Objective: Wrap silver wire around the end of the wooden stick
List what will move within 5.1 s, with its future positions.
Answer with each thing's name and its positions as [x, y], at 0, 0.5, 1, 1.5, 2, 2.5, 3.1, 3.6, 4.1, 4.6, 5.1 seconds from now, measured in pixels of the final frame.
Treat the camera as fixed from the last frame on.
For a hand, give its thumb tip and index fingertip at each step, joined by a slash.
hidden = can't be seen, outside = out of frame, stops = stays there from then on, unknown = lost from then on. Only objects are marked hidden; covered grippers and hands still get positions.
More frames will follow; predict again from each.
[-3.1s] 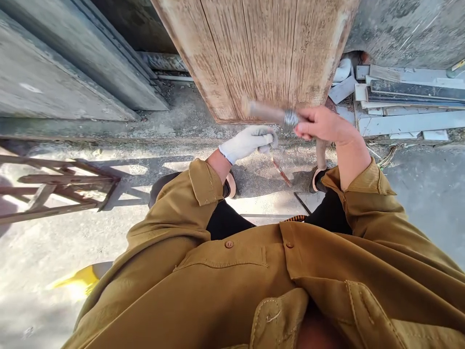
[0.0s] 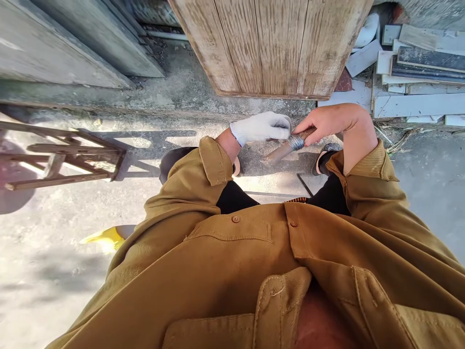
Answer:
thick wooden stick with silver wire coil: [297, 142] [302, 103] [318, 62] [318, 55] [299, 83] [335, 46] [333, 56] [353, 49] [301, 80] [324, 61] [377, 54]
thin reddish stick with wire wrap: [272, 154] [286, 141] [284, 112] [275, 107] [264, 98] [263, 106] [258, 100] [266, 102] [239, 86] [247, 111] [256, 90]
left hand: [287, 139]/[287, 137] [283, 107]/[280, 109] [293, 113]/[290, 103] [278, 88]/[289, 108] [261, 74]/[270, 91] [267, 114]/[271, 103] [269, 90]/[264, 87] [265, 79]/[281, 93] [229, 53]/[247, 65] [253, 120]/[262, 116] [272, 98]/[265, 85]
right hand: [304, 145]/[301, 141] [304, 113]/[291, 116] [323, 67]/[300, 69] [319, 52]/[302, 64] [301, 86]/[290, 91] [333, 55]/[323, 62] [334, 58]/[321, 67] [356, 42]/[342, 58] [296, 72]/[294, 86] [324, 62]/[317, 69] [387, 48]/[365, 61]

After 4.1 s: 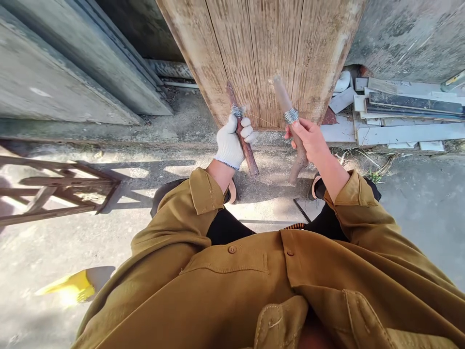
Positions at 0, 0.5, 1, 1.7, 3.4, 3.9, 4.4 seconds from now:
thick wooden stick with silver wire coil: [292, 118] [309, 104] [352, 96] [302, 116] [293, 176] [294, 122] [291, 146]
thin reddish stick with wire wrap: [240, 124] [247, 143] [255, 126] hidden [268, 172] [260, 168] [265, 164]
left hand: [233, 101]/[248, 108] [252, 150]/[260, 146] [269, 132]/[262, 122] unknown
right hand: [288, 113]/[287, 122] [309, 106]/[304, 109] [359, 92]/[343, 102] [296, 119]/[299, 121] [283, 149]/[293, 150] [292, 132]/[301, 131] [290, 152]/[299, 148]

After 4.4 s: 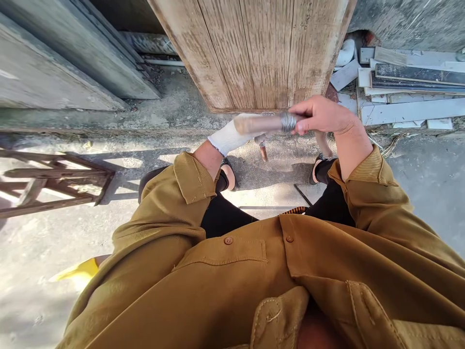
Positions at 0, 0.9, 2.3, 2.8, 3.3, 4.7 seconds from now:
thick wooden stick with silver wire coil: [289, 123] [290, 113] [271, 117] [282, 95] [283, 104] [302, 88]
thin reddish stick with wire wrap: [262, 146] hidden [271, 141] [270, 131] [263, 126] [252, 115]
right hand: [288, 129]/[297, 126] [290, 132]/[291, 131] [273, 115]/[273, 122] [282, 94]/[286, 105] [280, 102]/[282, 110] [301, 81]/[304, 95]

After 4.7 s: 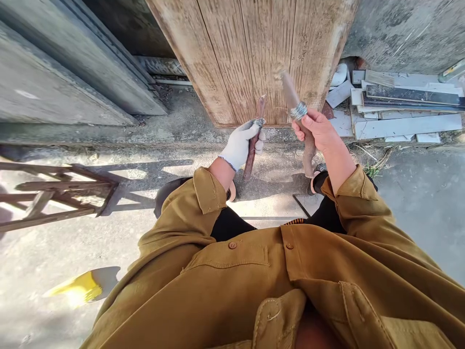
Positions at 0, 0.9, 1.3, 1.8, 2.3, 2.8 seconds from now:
thick wooden stick with silver wire coil: [299, 113] [281, 136] [337, 93] [344, 85] [355, 80] [378, 77]
thin reddish stick with wire wrap: [255, 134] [242, 122] [263, 135] [253, 128] [251, 135] [252, 133]
left hand: [263, 122]/[263, 124] [246, 130]/[246, 120] [262, 143]/[265, 135] [254, 141]/[255, 131] [257, 143]/[252, 138] [265, 144]/[260, 137]
right hand: [298, 109]/[301, 118] [285, 144]/[279, 137] [335, 87]/[329, 103] [341, 85]/[340, 100] [353, 80]/[349, 93] [385, 85]/[362, 94]

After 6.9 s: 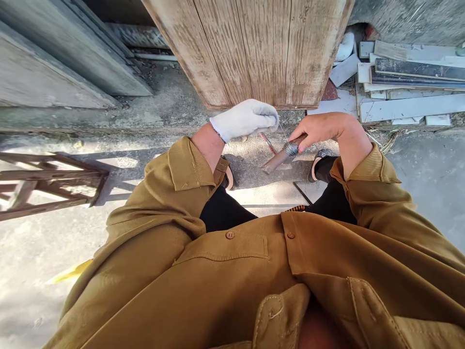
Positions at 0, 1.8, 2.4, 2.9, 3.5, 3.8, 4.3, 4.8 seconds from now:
thick wooden stick with silver wire coil: [291, 148] [304, 73] [295, 149] [308, 89] [331, 51] [309, 64] [292, 85] [299, 83]
thin reddish stick with wire wrap: [270, 144] [260, 139] [260, 139] [266, 127] [273, 111] [267, 107] [253, 111] [282, 143]
left hand: [276, 124]/[276, 128] [282, 127]/[282, 132] [280, 134]/[280, 137] unknown
right hand: [288, 135]/[294, 133] [299, 78]/[300, 86] [293, 140]/[295, 139] [315, 94]/[295, 90] [329, 49]/[309, 81] [307, 64]/[303, 80] [287, 83]/[287, 100] [296, 79]/[296, 98]

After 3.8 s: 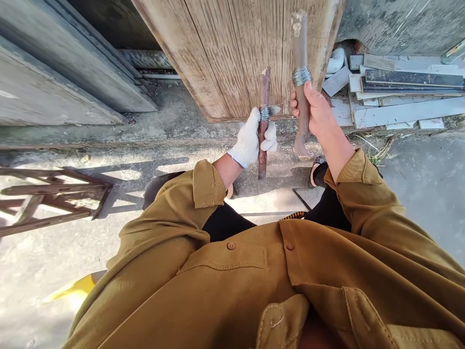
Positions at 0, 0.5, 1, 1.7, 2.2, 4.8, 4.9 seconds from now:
thick wooden stick with silver wire coil: [301, 79] [285, 98] [292, 95] [272, 144] [285, 124] [299, 109] [295, 110]
thin reddish stick with wire wrap: [264, 118] [252, 122] [280, 151] [274, 156] hidden [269, 148] [271, 152]
left hand: [256, 97]/[284, 116] [264, 124]/[260, 109] [277, 127]/[277, 133] [261, 137]/[262, 140] unknown
right hand: [298, 79]/[296, 92] [280, 97]/[281, 111] [289, 92]/[290, 109] [282, 148]/[281, 148] [282, 139]/[281, 135] [295, 120]/[280, 121] [292, 121]/[278, 122]

